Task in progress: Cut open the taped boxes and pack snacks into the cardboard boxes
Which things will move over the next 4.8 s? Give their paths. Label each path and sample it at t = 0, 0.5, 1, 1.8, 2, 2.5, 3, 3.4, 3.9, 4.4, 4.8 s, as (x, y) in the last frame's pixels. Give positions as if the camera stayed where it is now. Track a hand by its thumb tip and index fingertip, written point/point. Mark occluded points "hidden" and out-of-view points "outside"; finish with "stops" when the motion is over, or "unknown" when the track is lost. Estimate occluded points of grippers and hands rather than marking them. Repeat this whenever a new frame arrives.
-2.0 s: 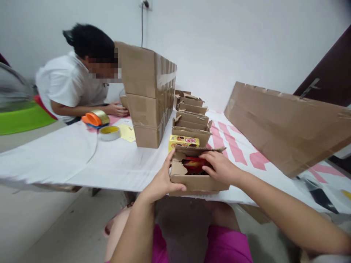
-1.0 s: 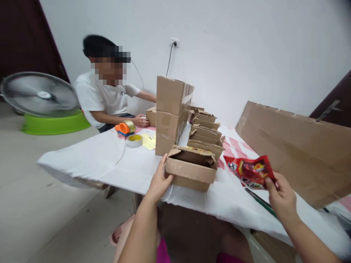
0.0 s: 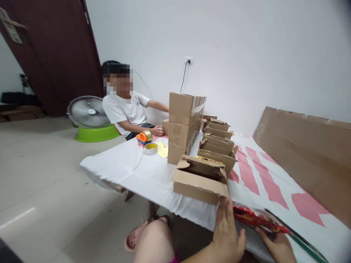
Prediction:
red snack packet: (257, 218) (250, 213) (249, 208) (248, 208) (249, 208) (253, 211) (254, 212) (256, 213) (259, 214) (258, 213) (265, 218)
left hand: (241, 237)/(230, 200) (237, 216)/(227, 195) unknown
right hand: (257, 224)/(260, 213) (255, 225)/(258, 224) (257, 222)/(259, 218) (259, 224)/(259, 215) (260, 223)/(262, 216) (275, 216)/(274, 213) (287, 222)/(281, 221) (283, 220)/(283, 224) (280, 219)/(282, 223) (299, 238)/(301, 245) (289, 229)/(290, 230)

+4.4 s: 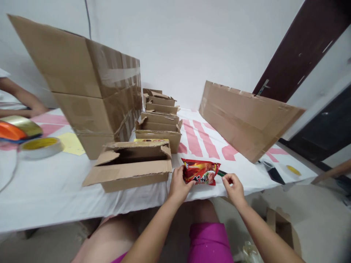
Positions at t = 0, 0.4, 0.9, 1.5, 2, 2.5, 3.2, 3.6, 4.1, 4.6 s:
red snack packet: (200, 172) (204, 174) (203, 174) (202, 174) (201, 174) (197, 177) (207, 170) (205, 175) (205, 175) (204, 151)
left hand: (192, 180)/(186, 166) (196, 182)/(190, 168) (196, 183)/(186, 170) (195, 181)/(185, 169) (194, 180)/(186, 169) (194, 175)/(187, 172) (198, 181)/(183, 159) (193, 177)/(191, 172) (192, 177)/(190, 173) (192, 167)/(187, 154)
right hand: (223, 177)/(224, 180) (218, 174)/(219, 174) (222, 175)/(223, 178) (230, 257)/(221, 257) (224, 214)/(219, 213) (206, 191)/(210, 170) (220, 180)/(222, 172) (217, 177)/(219, 169) (212, 182)/(212, 174) (210, 154)/(212, 150)

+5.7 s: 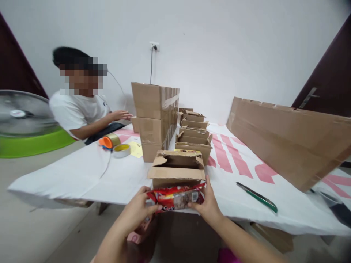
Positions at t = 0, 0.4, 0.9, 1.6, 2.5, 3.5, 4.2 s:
red snack packet: (175, 198) (182, 191) (190, 188) (191, 185) (188, 176) (189, 170) (190, 170)
left hand: (160, 204)/(161, 198) (170, 189)/(170, 177) (175, 184)/(177, 180) (185, 188)/(179, 175) (189, 184)/(184, 170) (194, 178)/(194, 173) (197, 185)/(198, 180)
right hand: (189, 203)/(197, 181) (195, 194)/(200, 182) (201, 194)/(208, 181) (200, 194)/(202, 187) (205, 192)/(207, 185) (205, 193)/(201, 191) (205, 193)/(200, 193)

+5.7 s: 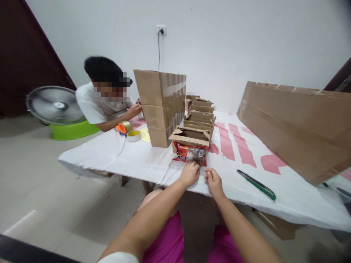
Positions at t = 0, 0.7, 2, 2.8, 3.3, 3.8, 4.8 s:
left hand: (199, 170)/(200, 171) (178, 164)/(180, 163) (216, 184)/(214, 185) (222, 179)/(220, 182) (221, 187)/(220, 185) (220, 187)/(219, 185) (218, 188)/(219, 187)
right hand: (209, 171)/(204, 172) (194, 184)/(193, 175) (236, 181)/(233, 179) (221, 180)/(219, 182) (232, 233)/(229, 235) outside outside

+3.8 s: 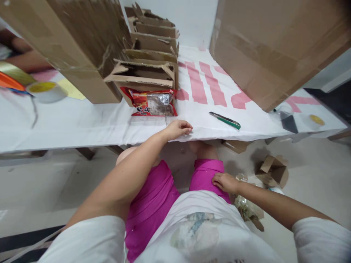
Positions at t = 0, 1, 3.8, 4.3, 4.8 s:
left hand: (192, 131)/(192, 130) (190, 133)/(191, 131) (188, 136)/(191, 133) (182, 135)/(185, 130) (130, 118)/(137, 121)
right hand: (214, 183)/(213, 185) (249, 198)/(248, 200) unknown

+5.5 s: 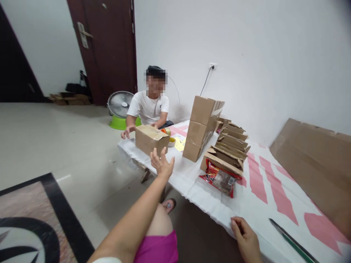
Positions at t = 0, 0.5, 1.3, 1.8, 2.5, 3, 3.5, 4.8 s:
small taped cardboard box: (152, 140) (162, 144) outside (284, 235) (235, 198) (231, 192) (225, 188) (226, 195)
green utility knife: (293, 242) (293, 242) (293, 242) (293, 242) (293, 242) (291, 236) (280, 195) (235, 184)
left hand: (173, 156)/(165, 147) (163, 144)/(164, 140) (199, 208)/(204, 209) (235, 193)/(238, 197) (221, 181)/(222, 178) (223, 175)/(223, 171) (217, 167)/(214, 173) (223, 179)/(223, 176)
right hand: (231, 221)/(231, 222) (232, 221)/(230, 222) (246, 219)/(238, 208) unknown

